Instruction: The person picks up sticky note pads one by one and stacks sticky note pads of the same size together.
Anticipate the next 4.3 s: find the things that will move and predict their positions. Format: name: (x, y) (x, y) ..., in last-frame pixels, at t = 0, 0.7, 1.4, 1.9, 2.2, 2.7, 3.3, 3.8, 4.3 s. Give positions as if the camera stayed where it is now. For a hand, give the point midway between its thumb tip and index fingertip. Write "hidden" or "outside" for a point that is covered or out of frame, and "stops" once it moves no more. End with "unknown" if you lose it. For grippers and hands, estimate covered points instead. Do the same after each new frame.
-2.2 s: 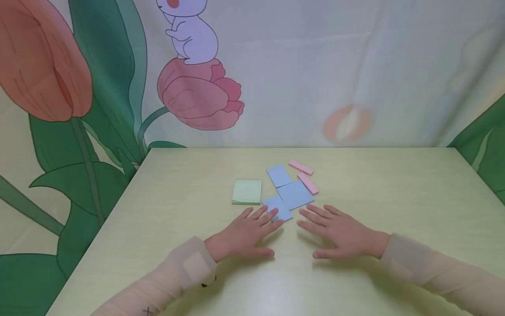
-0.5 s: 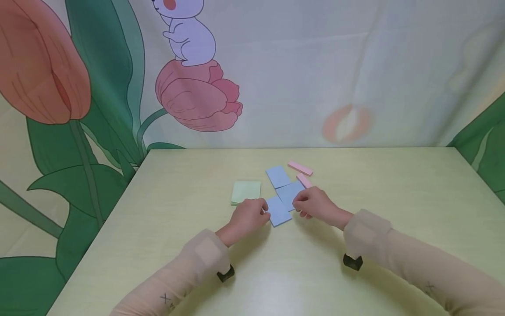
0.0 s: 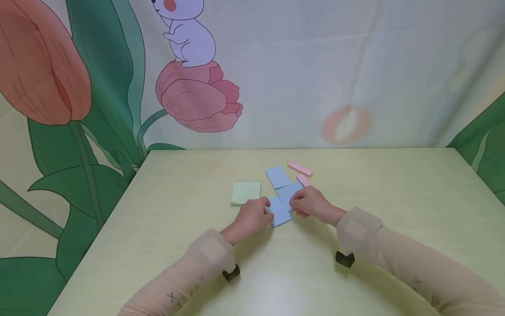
small rectangular blue sticky note pad: (278, 212) (277, 212) (277, 211) (277, 211) (277, 215) (278, 220) (278, 223) (279, 226) (279, 228)
right hand: (281, 200) (279, 198) (278, 201) (277, 202) (276, 206) (276, 210) (277, 213) (279, 216) (280, 217)

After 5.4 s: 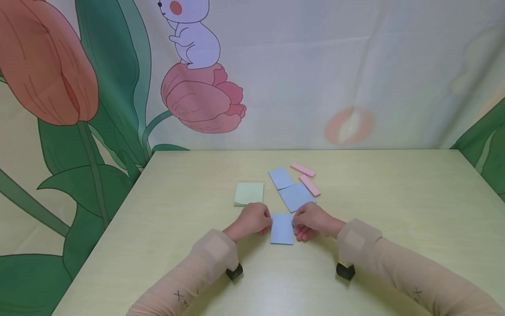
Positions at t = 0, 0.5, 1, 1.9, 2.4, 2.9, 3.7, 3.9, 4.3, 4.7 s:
square blue sticky note pad: (297, 197) (297, 197) (297, 197) (296, 197) (297, 197) (301, 198) (304, 201) (305, 202) (307, 204) (310, 208)
left hand: (262, 215) (264, 206) (269, 199) (271, 200) (272, 199) (276, 200) (274, 194) (276, 193) (277, 195) (280, 197)
right hand: (283, 217) (288, 205) (291, 194) (295, 188) (294, 188) (298, 188) (304, 191) (305, 192) (306, 193) (309, 196)

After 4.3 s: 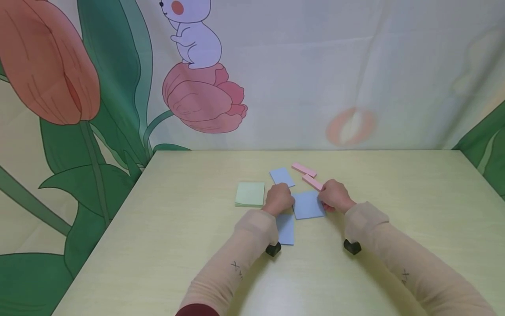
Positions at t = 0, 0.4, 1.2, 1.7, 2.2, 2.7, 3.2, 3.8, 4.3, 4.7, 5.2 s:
square blue sticky note pad: (308, 205) (311, 208) (315, 215) (316, 219) (317, 221) stops
left hand: (278, 195) (281, 197) (284, 203) (286, 206) (287, 207) (288, 207) (288, 207) (289, 207) (289, 206) (289, 205) (284, 198)
right hand: (307, 194) (310, 197) (314, 203) (315, 205) (315, 207) (316, 209) (316, 211) (316, 211) (317, 208) (316, 202) (305, 196)

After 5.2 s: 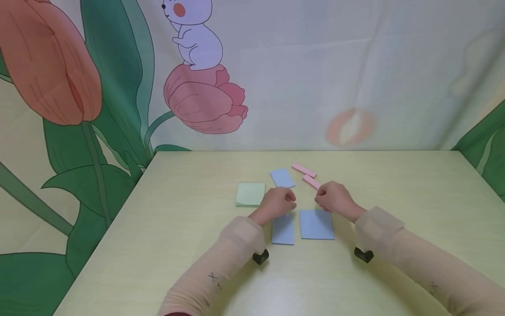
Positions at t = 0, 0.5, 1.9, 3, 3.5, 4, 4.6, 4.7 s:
left hand: (284, 198) (271, 190) (241, 183) (235, 186) (234, 187) (235, 190) (235, 194) (235, 194)
right hand: (305, 197) (294, 194) (269, 192) (259, 192) (257, 194) (258, 197) (258, 200) (258, 201)

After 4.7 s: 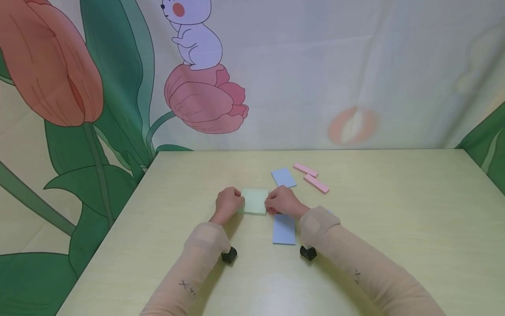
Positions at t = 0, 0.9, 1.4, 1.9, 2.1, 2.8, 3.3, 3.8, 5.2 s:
left hand: (236, 194) (236, 196) (241, 195) (248, 193) (250, 193) stops
right hand: (259, 200) (267, 198) (284, 194) (303, 196) (309, 199) (314, 202) stops

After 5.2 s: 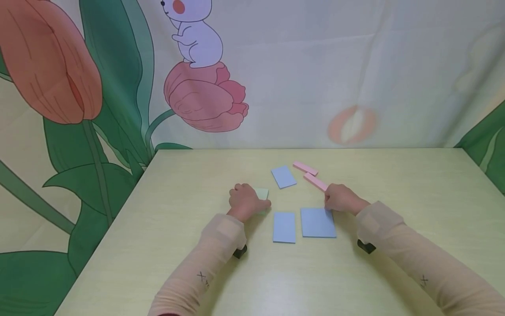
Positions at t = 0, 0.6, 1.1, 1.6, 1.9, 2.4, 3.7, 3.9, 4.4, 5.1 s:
square green sticky note pad: (259, 197) (273, 198) (287, 201) (299, 208) (309, 213) (317, 216) stops
left hand: (251, 194) (264, 194) (276, 198) (286, 203) (294, 207) (302, 209) (306, 214) (301, 209) (284, 213) (282, 215)
right hand: (313, 201) (313, 201) (313, 201) (314, 201) (315, 201) (318, 202) (319, 203) (320, 203) (322, 208) (321, 214)

